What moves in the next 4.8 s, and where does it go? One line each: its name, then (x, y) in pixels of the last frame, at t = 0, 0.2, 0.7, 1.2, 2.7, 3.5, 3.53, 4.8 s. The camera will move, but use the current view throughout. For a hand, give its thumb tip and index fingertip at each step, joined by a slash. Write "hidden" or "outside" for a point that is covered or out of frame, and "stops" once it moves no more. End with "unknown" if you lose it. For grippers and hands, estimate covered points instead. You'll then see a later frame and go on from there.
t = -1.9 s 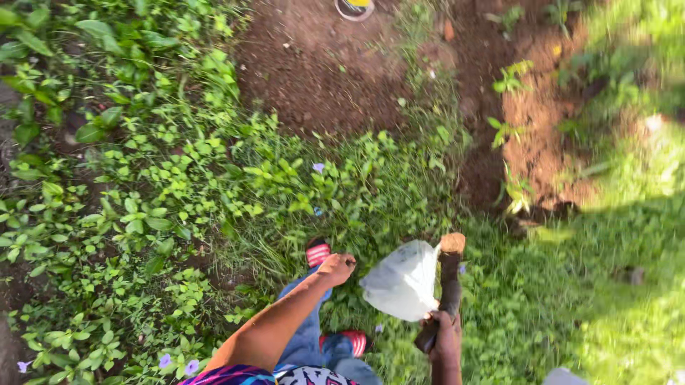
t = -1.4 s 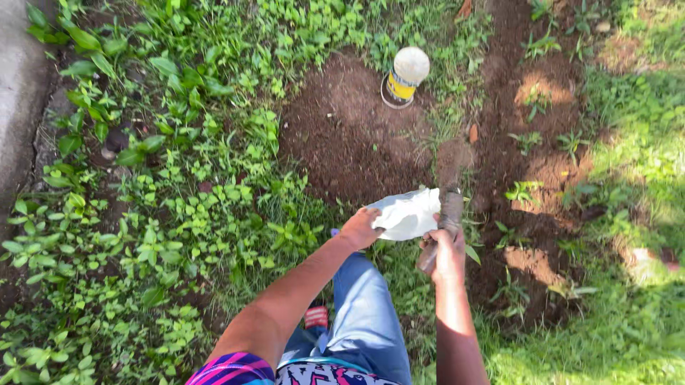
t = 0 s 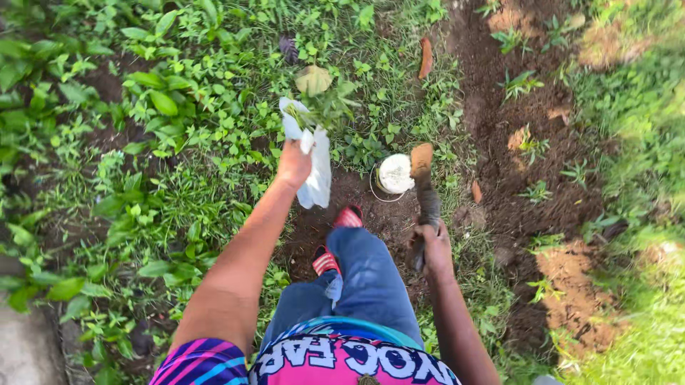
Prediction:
machete with dark handle: (427, 198) (438, 178) (434, 161) (433, 171) (364, 189) (323, 177) (325, 177) (333, 193)
white plastic bag: (310, 163) (299, 131) (279, 86) (303, 74) stops
yellow and white paint can: (394, 174) (394, 174) (394, 174) (394, 174) (339, 174) (305, 160) (306, 161) (309, 164)
bunch of green plant cuttings: (326, 107) (318, 86) (301, 62) (322, 62) stops
left hand: (311, 147)/(309, 139) (293, 107)/(295, 106) (281, 48)/(275, 47) (373, 140)/(370, 138) (346, 166)/(340, 155) (309, 159)/(310, 144) (309, 159)/(312, 144) (306, 163)/(313, 160)
right hand: (419, 227)/(422, 218) (425, 197)/(431, 194) (419, 173)/(421, 172) (419, 179)/(425, 183) (345, 191)/(352, 198) (312, 174)/(318, 186) (312, 173)/(320, 186) (317, 186)/(315, 191)

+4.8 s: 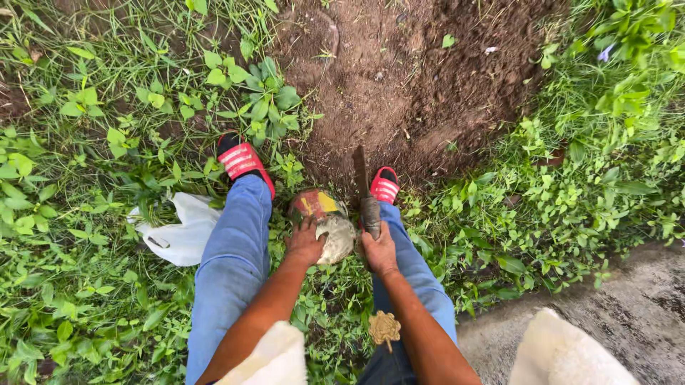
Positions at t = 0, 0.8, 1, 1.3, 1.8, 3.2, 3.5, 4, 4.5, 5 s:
machete with dark handle: (367, 200) (414, 96) (421, 93) (423, 98) (428, 84) (421, 108) (402, 87) (431, 77) (402, 113) (415, 113)
yellow and white paint can: (323, 224) (332, 216) hidden hidden hidden (318, 200) stops
left hand: (325, 238)/(315, 218) (331, 216)/(308, 224) (338, 201)/(323, 204) (356, 164)/(347, 162) (383, 89)/(378, 78) (392, 81)/(388, 85) (402, 88)/(398, 85) (433, 95)/(423, 82) (399, 119)/(392, 110) (422, 119)/(411, 107)
right hand: (364, 236)/(369, 231) (415, 128)/(427, 113) (419, 125)/(434, 111) (420, 127)/(437, 112) (421, 109)/(426, 98) (409, 142)/(428, 124) (385, 138)/(407, 117) (403, 126)/(422, 118) (387, 159)/(405, 144) (397, 149)/(414, 139)

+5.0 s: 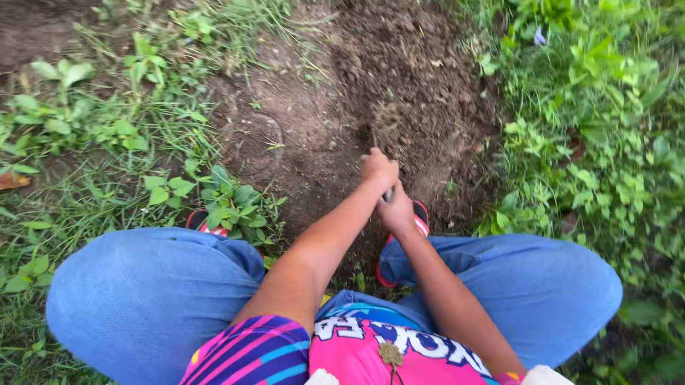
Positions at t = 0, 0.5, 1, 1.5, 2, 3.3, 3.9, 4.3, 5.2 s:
machete with dark handle: (379, 155) (334, 102) (339, 82) (335, 73) (327, 70) (343, 61) (340, 53) (318, 103) (332, 92)
left hand: (392, 161)/(377, 156) (342, 111)/(325, 104) (351, 94)/(332, 85) (352, 87)/(335, 76) (336, 82)/(322, 70) (282, 48)/(283, 49) (300, 92)/(312, 68) (259, 64)/(251, 54) (346, 107)/(333, 108)
right hand: (374, 195)/(388, 177) (336, 144)/(347, 115) (345, 122)/(355, 106) (335, 120)/(353, 99) (325, 103)/(328, 103) (338, 95)/(346, 77) (342, 91)/(353, 72) (335, 147)/(338, 109) (333, 141)/(348, 113)

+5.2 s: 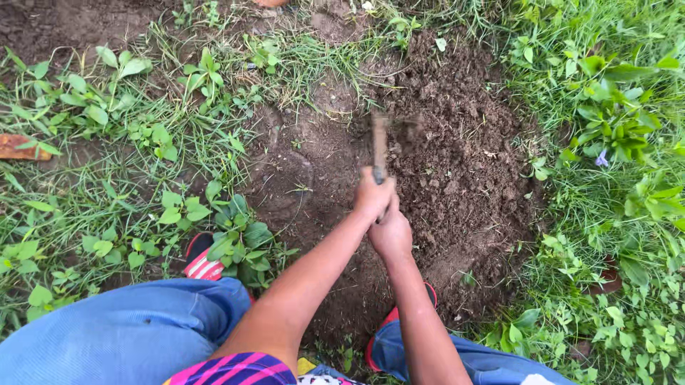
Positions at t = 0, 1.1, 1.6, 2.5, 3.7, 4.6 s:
machete with dark handle: (380, 163) (376, 202) (378, 171) (367, 223) (390, 207) (502, 301)
left hand: (389, 179)/(375, 175) (389, 213)/(380, 213) (387, 180)/(376, 178) (369, 227)/(359, 222) (402, 192)/(387, 195) (374, 214)/(371, 209)
right hand: (367, 215)/(391, 189) (373, 260)/(395, 228) (369, 214)/(389, 192) (355, 268)/(382, 242) (394, 242)/(405, 226) (511, 347)/(500, 338)

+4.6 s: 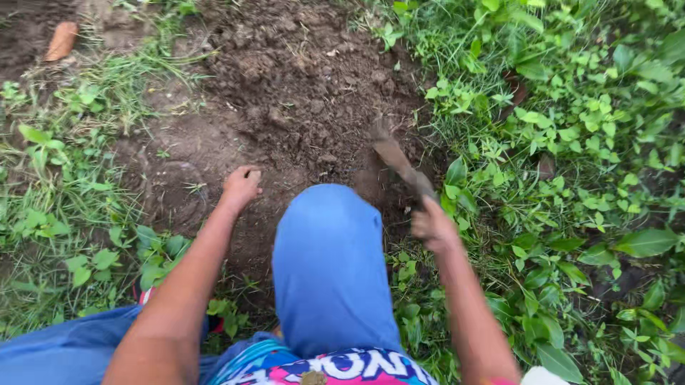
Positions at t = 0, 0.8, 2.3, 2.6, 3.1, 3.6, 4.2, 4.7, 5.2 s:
machete with dark handle: (407, 173) (427, 163) (433, 195) (421, 151) (427, 139) (399, 132) (139, 152) outside (33, 319)
left hand: (260, 171)/(261, 169) (326, 157)/(323, 153) (321, 187)/(328, 170) (326, 182)/(330, 166) (321, 181)/(322, 167) (284, 164)/(281, 148) outside outside outside
right hand: (430, 206)/(428, 206) (426, 185)/(430, 184) (442, 229)/(448, 220) (418, 177)/(437, 164) (424, 156)/(445, 140) (398, 157)/(414, 140) (182, 173)/(161, 119) outside (78, 276)/(57, 254)

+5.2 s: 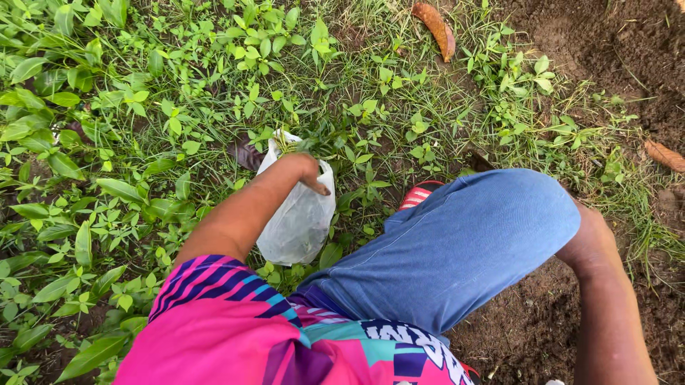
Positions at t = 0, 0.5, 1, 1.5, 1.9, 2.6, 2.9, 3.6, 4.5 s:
machete with dark handle: (482, 163) (524, 207) (570, 256) (542, 275) (532, 277) (547, 307) (550, 310) outside outside
bunch of green plant cuttings: (319, 141) (319, 141) (340, 134) (448, 122) (487, 55) outside outside outside (680, 274)
left hand: (314, 185)/(313, 177) (295, 162)/(296, 149) (309, 136)/(310, 133) (439, 115)/(421, 109) (473, 98)/(466, 106) outside outside (679, 266)/(678, 270) (678, 303)/(676, 305)
right hand: (533, 222)/(546, 200) (538, 243)/(555, 234) (544, 253)/(564, 242) (537, 289)/(565, 274) (528, 297)/(553, 279) (545, 330)/(573, 319) (541, 328)/(560, 323) outside outside

